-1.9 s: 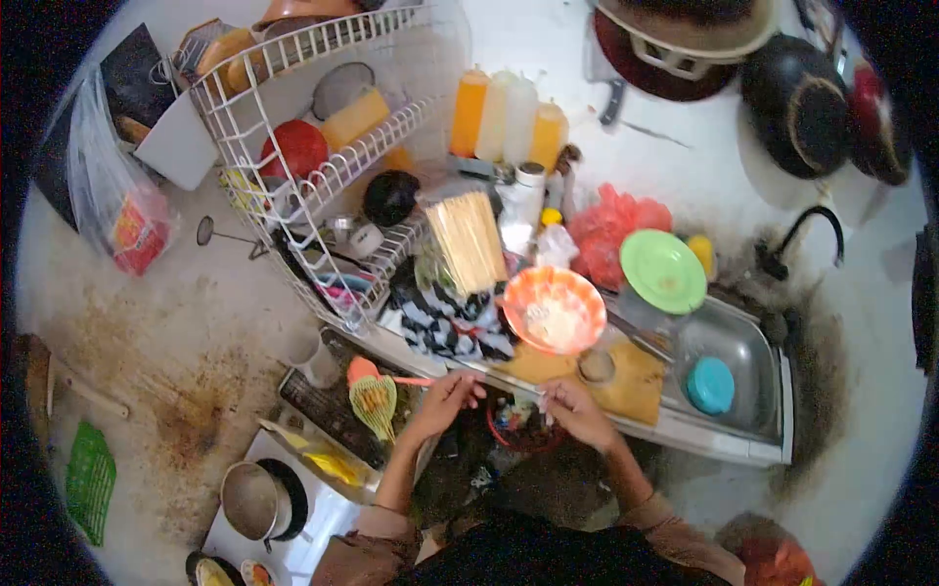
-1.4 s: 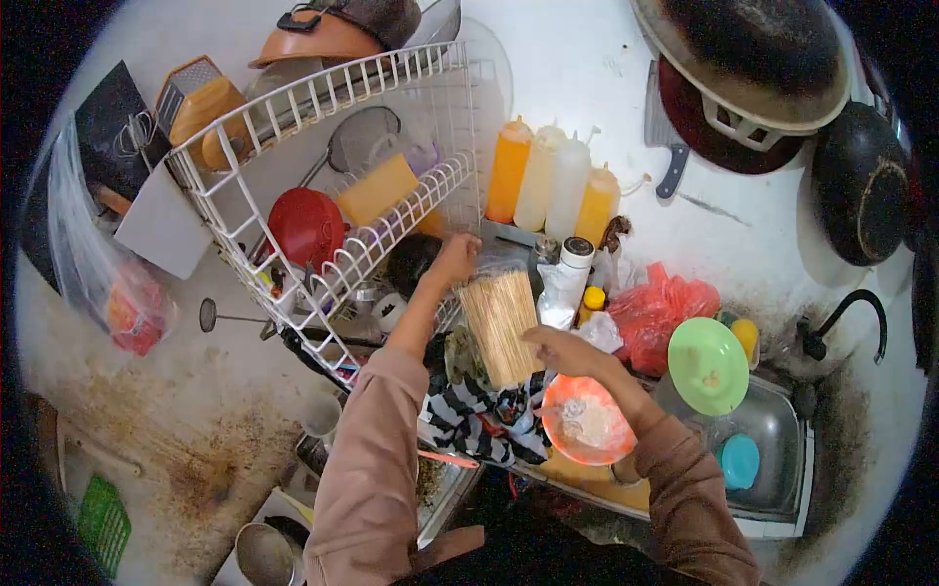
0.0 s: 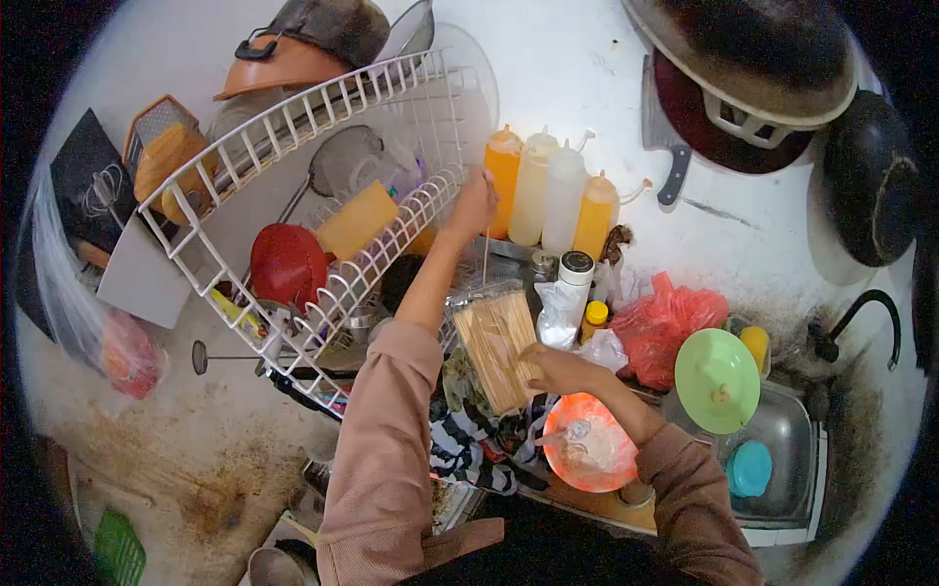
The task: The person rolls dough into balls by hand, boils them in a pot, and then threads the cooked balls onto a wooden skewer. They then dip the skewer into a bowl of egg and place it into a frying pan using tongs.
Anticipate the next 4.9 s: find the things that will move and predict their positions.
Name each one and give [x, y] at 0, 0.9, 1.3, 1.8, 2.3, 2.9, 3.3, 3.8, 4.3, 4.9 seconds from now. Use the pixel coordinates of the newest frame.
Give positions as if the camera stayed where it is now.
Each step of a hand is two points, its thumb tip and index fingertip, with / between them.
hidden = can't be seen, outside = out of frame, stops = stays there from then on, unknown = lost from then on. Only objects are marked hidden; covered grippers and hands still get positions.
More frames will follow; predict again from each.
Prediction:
wooden skewer: [486, 242] [626, 421] [667, 439] [704, 408] [705, 403] [706, 403] [708, 404] [704, 398] [695, 403] [701, 406]
small dough ball: hidden hidden [731, 389] [740, 361] [734, 371] [731, 377] [728, 385] [714, 386] [704, 393] [712, 395]
small dough ball: hidden [726, 394] [726, 394] [726, 394] [726, 394] hidden hidden hidden [729, 395] [737, 368]
left hand: [493, 184]/[489, 186] [626, 427]/[634, 425] [655, 451]/[654, 448] [687, 431]/[686, 425] [693, 419]/[692, 413] [696, 415]/[695, 410] [699, 415]/[699, 411] [696, 410]/[697, 405] [685, 416]/[684, 414] [693, 418]/[692, 414]
right hand: [530, 383]/[520, 358] [626, 475]/[627, 456] [736, 386]/[737, 384] [745, 361]/[736, 354] [742, 373]/[733, 366] [737, 378]/[727, 374] [733, 386]/[723, 385] [743, 391]/[736, 371] [730, 399]/[733, 388] [746, 368]/[737, 358]

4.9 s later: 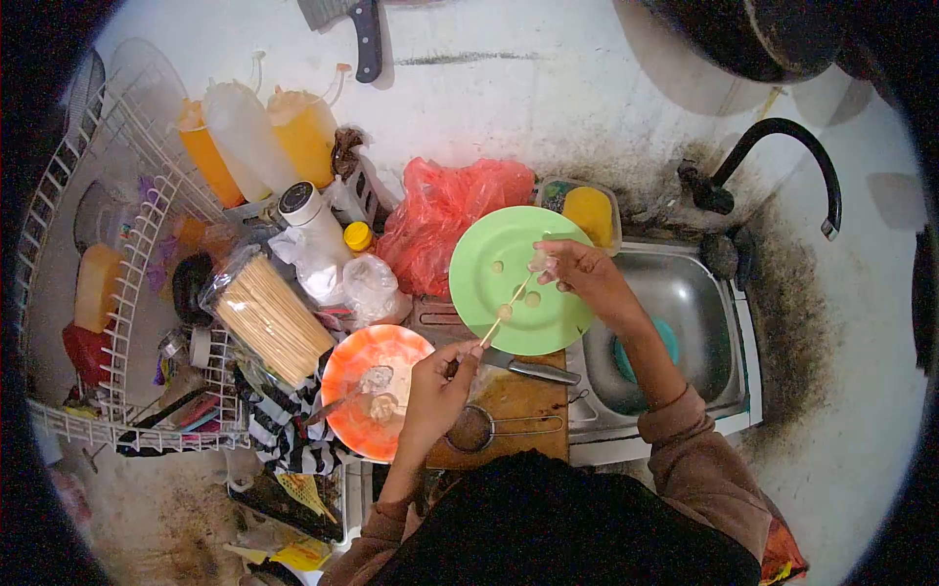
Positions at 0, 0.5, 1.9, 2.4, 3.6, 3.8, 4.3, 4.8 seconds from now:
wooden skewer: [490, 333] [486, 332] [480, 326] [471, 327] [467, 330] [474, 333] [480, 337] [481, 342]
small dough ball: [505, 312] [500, 310] [492, 299] [480, 311] [472, 324] [480, 325] [488, 327] [493, 329]
small dough ball: [538, 264] [519, 281] [503, 283] [495, 280] [482, 308] [490, 309] [500, 310] [505, 312]
small dough ball: [531, 299] hidden hidden hidden [538, 293] [533, 269] [524, 276] [517, 291]
left hand: [476, 354]/[481, 344] [473, 351]/[480, 342] [469, 345]/[480, 339] [463, 346]/[474, 337] [453, 356]/[461, 345] [459, 358]/[466, 347] [467, 358]/[474, 349] [470, 359]/[480, 349]
right hand: [550, 263]/[536, 248] [534, 276]/[522, 268] [502, 304]/[489, 304] [503, 306]/[489, 293] [534, 298]/[536, 286] [541, 270]/[532, 257] [536, 273]/[520, 268] [528, 286]/[513, 259]

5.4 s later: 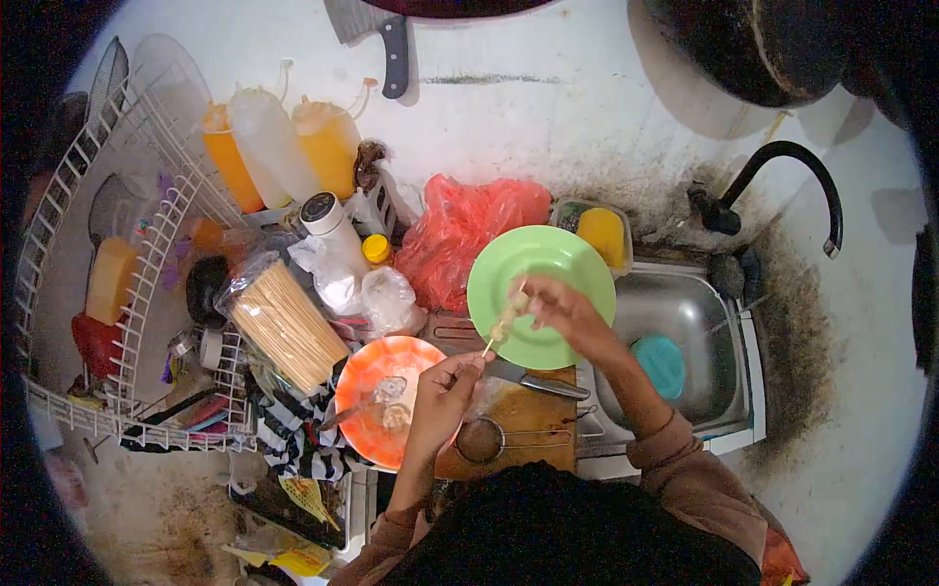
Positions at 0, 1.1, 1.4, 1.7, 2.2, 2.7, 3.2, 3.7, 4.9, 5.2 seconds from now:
wooden skewer: [489, 346] [498, 349] [501, 351] [503, 353] [504, 354] [504, 356] [508, 358] [508, 357] [506, 351] [504, 348]
small dough ball: [497, 333] [507, 335] [510, 336] [513, 335] [514, 341] [513, 346] [519, 345] [518, 345] [518, 333] [520, 325]
small dough ball: [508, 316] [520, 314] [526, 310] [528, 312] [528, 317] [530, 323] [537, 324] [536, 325] [534, 306] [529, 310]
small dough ball: [518, 300] [532, 295] [537, 295] [539, 296] [540, 301] [575, 275] [565, 291] [556, 300] [544, 287] [537, 289]
left hand: [477, 363]/[490, 358] [486, 363]/[499, 359] [490, 364]/[502, 361] [492, 363]/[504, 359] [489, 368]/[502, 364] [491, 373]/[501, 366] [496, 375]/[505, 366] [495, 373]/[504, 364] [500, 364]/[510, 356] [496, 365]/[507, 357]
right hand: [533, 302]/[522, 279] [516, 332]/[503, 323] [525, 325]/[515, 296] [512, 350]/[508, 298] [541, 314]/[530, 285] [578, 279]/[564, 258] [568, 297]/[566, 285] [561, 307]/[556, 296] [513, 340]/[507, 340] [518, 347]/[510, 325]

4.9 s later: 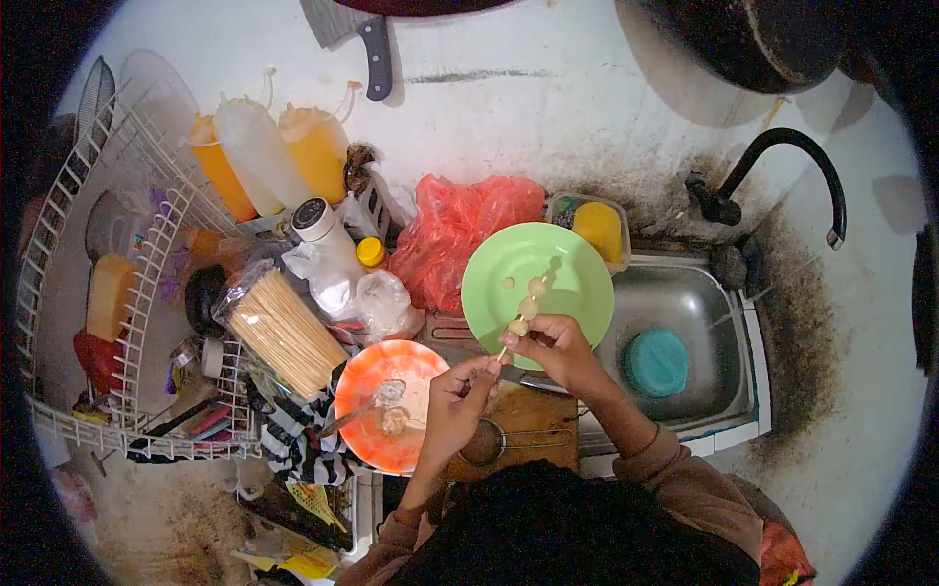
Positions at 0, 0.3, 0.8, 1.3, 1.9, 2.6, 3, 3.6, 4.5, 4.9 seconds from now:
wooden skewer: [500, 355] [499, 351] [478, 389] [431, 493] outside outside outside outside outside outside
small dough ball: [512, 335] [514, 328] [481, 345] [395, 464] outside outside outside outside outside outside
small dough ball: [528, 308] [523, 311] [484, 327] [384, 452] outside outside outside outside outside outside
small dough ball: [537, 287] [530, 290] [486, 307] [373, 440] outside outside outside outside outside outside
left hand: [494, 367]/[505, 359] [491, 369]/[502, 360] [473, 396]/[487, 380] [433, 499]/[429, 480] outside outside outside outside outside outside
right hand: [506, 343]/[501, 343] [513, 351]/[504, 327] [539, 318]/[517, 300] [478, 500]/[464, 491] outside outside outside outside [328, 561]/[328, 552] [325, 532]/[321, 515]

